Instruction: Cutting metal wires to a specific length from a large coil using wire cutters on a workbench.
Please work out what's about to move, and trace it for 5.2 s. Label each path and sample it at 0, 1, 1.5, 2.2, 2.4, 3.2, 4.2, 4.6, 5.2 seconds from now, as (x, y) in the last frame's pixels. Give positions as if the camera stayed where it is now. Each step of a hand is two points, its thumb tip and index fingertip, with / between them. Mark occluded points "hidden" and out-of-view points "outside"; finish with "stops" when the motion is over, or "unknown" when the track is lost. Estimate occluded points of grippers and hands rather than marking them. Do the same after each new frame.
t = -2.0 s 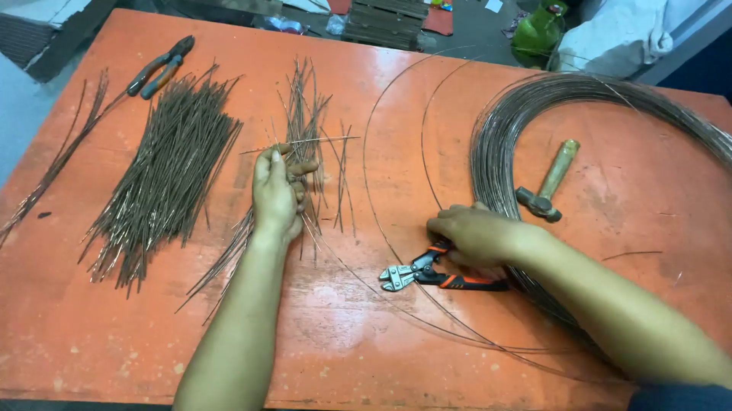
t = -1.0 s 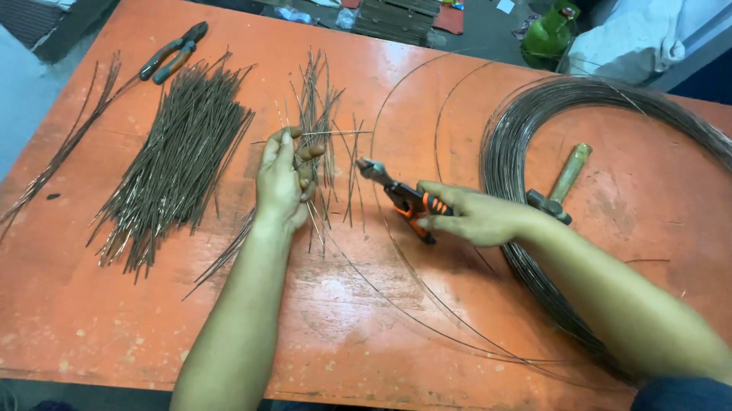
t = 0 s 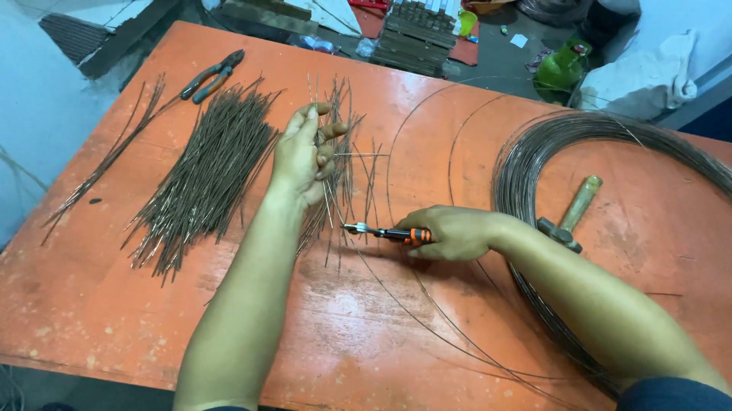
orange and black bolt cutters: (392, 234) (388, 231) (388, 232) (385, 232) (381, 231) (382, 175) (374, 179) (379, 179) (387, 226)
short straight wire piece: (320, 166) (331, 170) (332, 171) (332, 171) (318, 171) (340, 232) (339, 239) (320, 214) (307, 167)
long curved wire strand: (398, 299) (395, 308) (396, 310) (392, 315) (386, 314) (399, 309) (384, 336) (378, 315) (397, 292)
left hand: (311, 112)/(323, 109) (322, 116)/(334, 114) (321, 115)/(334, 113) (324, 116)/(337, 113) (303, 120)/(314, 114) (339, 194)/(352, 192) (330, 199)/(345, 198) (308, 178)/(322, 176) (292, 123)/(305, 120)
right hand: (410, 253)/(397, 239) (407, 252)/(395, 240) (407, 255)/(396, 243) (404, 256)/(395, 241) (403, 254)/(394, 242) (396, 204)/(396, 194) (387, 201)/(397, 199) (390, 202)/(402, 200) (405, 244)/(400, 235)

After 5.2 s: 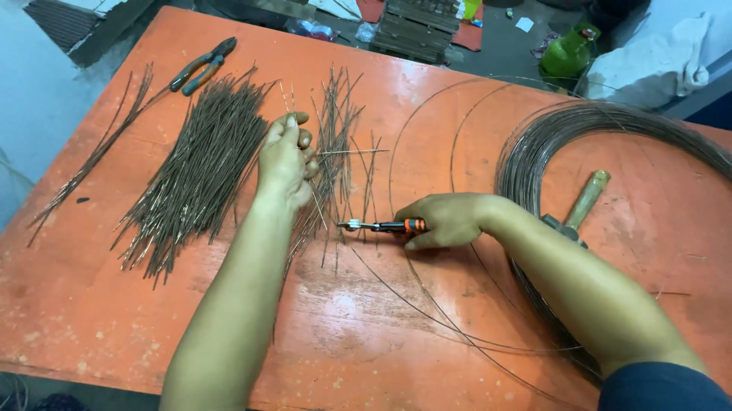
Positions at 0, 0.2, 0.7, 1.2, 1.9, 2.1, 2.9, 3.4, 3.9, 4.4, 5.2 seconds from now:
orange and black bolt cutters: (388, 227) (389, 230) (385, 234) (386, 195) (377, 174) (376, 175) (376, 174) (380, 231) (382, 238) (379, 239) (384, 225)
short straight wire piece: (304, 166) (307, 167) (317, 171) (313, 213) (339, 237) (340, 239) (318, 214) (303, 179) (308, 175) (312, 176) (300, 179)
long curved wire strand: (398, 297) (399, 298) (399, 300) (410, 289) (393, 321) (391, 328) (382, 319) (392, 309) (397, 307) (394, 306) (409, 310)
left hand: (289, 120)/(302, 115) (292, 122)/(307, 119) (300, 125)/(313, 120) (300, 169)/(314, 164) (333, 196)/(349, 195) (333, 195)/(347, 194) (308, 178)/(324, 176) (290, 133)/(303, 130) (294, 132)/(306, 129) (300, 134)/(312, 131) (286, 138)/(299, 135)
right hand: (406, 246)/(401, 236) (408, 248)/(403, 240) (406, 253)/(396, 241) (400, 222)/(393, 204) (392, 200)/(390, 191) (387, 199)/(391, 191) (387, 196)/(401, 196) (398, 248)/(399, 240) (400, 253)/(396, 248) (398, 253)/(394, 246) (401, 244)/(394, 232)

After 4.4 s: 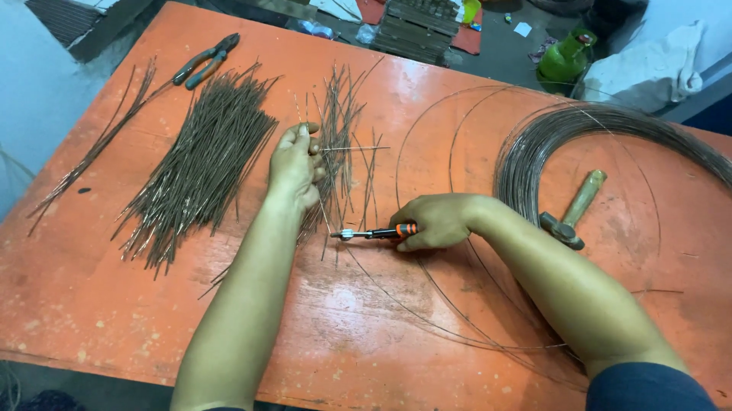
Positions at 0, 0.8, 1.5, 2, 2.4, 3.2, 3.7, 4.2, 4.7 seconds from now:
orange and black bolt cutters: (380, 233) (384, 220) (381, 174) (378, 179) (377, 179) (385, 228) stops
short straight wire piece: (313, 171) (302, 174) (347, 241) (344, 244) (345, 244) (302, 169) (311, 168) stops
long curved wire strand: (395, 298) (409, 301) (409, 301) (392, 324) (395, 325) (397, 295) stops
left hand: (302, 129)/(314, 126) (288, 133)/(301, 130) (341, 200)/(356, 197) (335, 201)/(350, 203) (334, 206)/(347, 206) (290, 130)/(304, 129) (298, 129)/(312, 126) stops
right hand: (398, 247)/(394, 241) (401, 238)/(394, 227) (398, 202)/(397, 193) (396, 200)/(399, 196) (390, 200)/(396, 199) (400, 243)/(396, 238) stops

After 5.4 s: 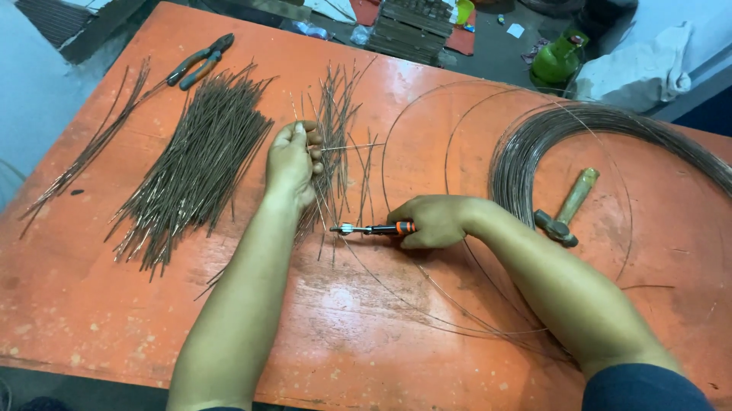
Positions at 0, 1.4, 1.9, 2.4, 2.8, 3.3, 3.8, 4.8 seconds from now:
orange and black bolt cutters: (380, 229) (372, 175) (369, 178) (372, 180) (375, 208) (391, 226) (394, 227) (378, 207)
short straight wire piece: (309, 166) (337, 237) (340, 240) (335, 236) (364, 258) (372, 262) (377, 240) hidden
long curved wire strand: (395, 295) (394, 323) (397, 328) (401, 314) (434, 278) (414, 258) (456, 244) (420, 268)
left hand: (295, 128)/(310, 125) (326, 196)/(341, 197) (328, 201)/(342, 201) (321, 198)/(336, 198) (347, 213)/(363, 211) (361, 216)/(376, 215) (411, 252)/(407, 229) (383, 228)/(378, 218)
right hand: (401, 243)/(391, 235) (387, 201)/(396, 195) (382, 200)/(396, 198) (385, 200)/(395, 199) (383, 230)/(390, 201) (432, 276)/(429, 285) (502, 263)/(491, 259) (473, 267)/(474, 255)

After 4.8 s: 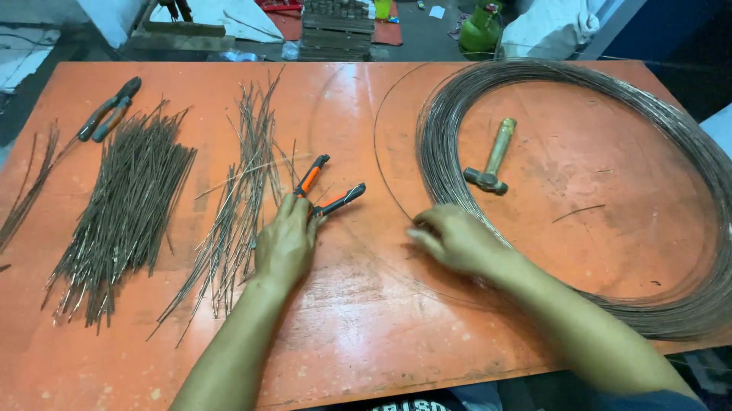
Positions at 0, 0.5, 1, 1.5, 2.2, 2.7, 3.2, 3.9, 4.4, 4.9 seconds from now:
orange and black bolt cutters: (307, 203) (294, 202) (270, 222) stops
short straight wire piece: hidden hidden hidden (332, 179) (376, 265) (384, 267) (316, 204) (379, 253) (324, 222) (332, 226)
long curved wire strand: (372, 251) (397, 200) (422, 245) (402, 236) (388, 223) (392, 218) (382, 229) (413, 265) (393, 237) (382, 257)
left hand: (318, 222)/(313, 214) (310, 220)/(294, 215) (323, 200)/(312, 195) (352, 175)/(325, 169) (423, 251)/(412, 258) (434, 263)/(421, 268) (350, 186)/(344, 186) (418, 254)/(410, 264) (358, 199)/(357, 203) (366, 206)/(365, 212)
right hand: (412, 235)/(412, 224) (442, 245)/(437, 241) (492, 277)/(484, 278) (511, 288)/(500, 285) (421, 187)/(415, 191) (377, 200)/(372, 195) (413, 269)/(411, 262) (388, 177)/(379, 185) (391, 245)/(387, 239) (391, 264)/(398, 273)

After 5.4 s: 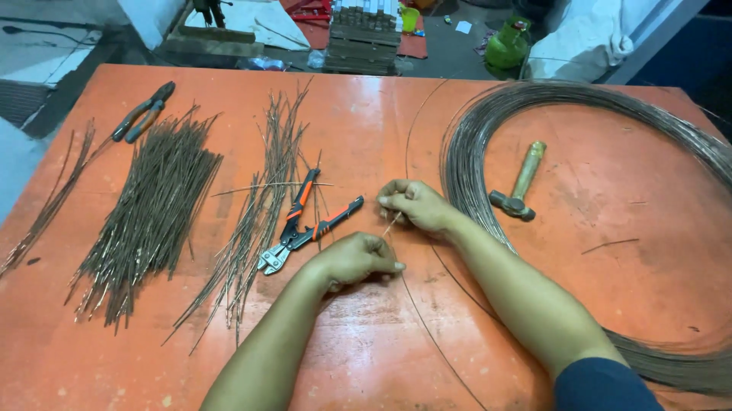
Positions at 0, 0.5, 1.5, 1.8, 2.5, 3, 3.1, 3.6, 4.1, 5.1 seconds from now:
orange and black bolt cutters: (292, 237) (292, 237) (292, 237) (292, 237) (292, 237) (292, 237) (292, 237) (292, 237) (294, 236) (359, 195)
short straight wire piece: (364, 260) (327, 227) (341, 236) (334, 221) (328, 208) (330, 199) (329, 196) (320, 192) (297, 197) (296, 192)
long curved wire strand: (404, 280) (387, 270) (377, 272) (367, 276) (356, 271) (354, 268) (354, 268) (345, 274) (330, 298) (330, 296)
left hand: (402, 271)/(396, 273) (347, 191)/(351, 189) (364, 207)/(366, 205) (337, 184)/(345, 178) (322, 159)/(326, 165) (324, 156)/(339, 157) (321, 152)/(335, 153) (314, 151)/(329, 155) (288, 144)/(303, 150) (286, 147)/(301, 151)
right hand: (380, 200)/(377, 197) (383, 249)/(384, 254) (366, 270)/(371, 273) (369, 304)/(369, 299) (358, 292)/(370, 293) (358, 297)/(370, 296) (359, 298)/(371, 297) (358, 295)/(362, 290) (327, 228)/(329, 214) (380, 186)/(405, 198)

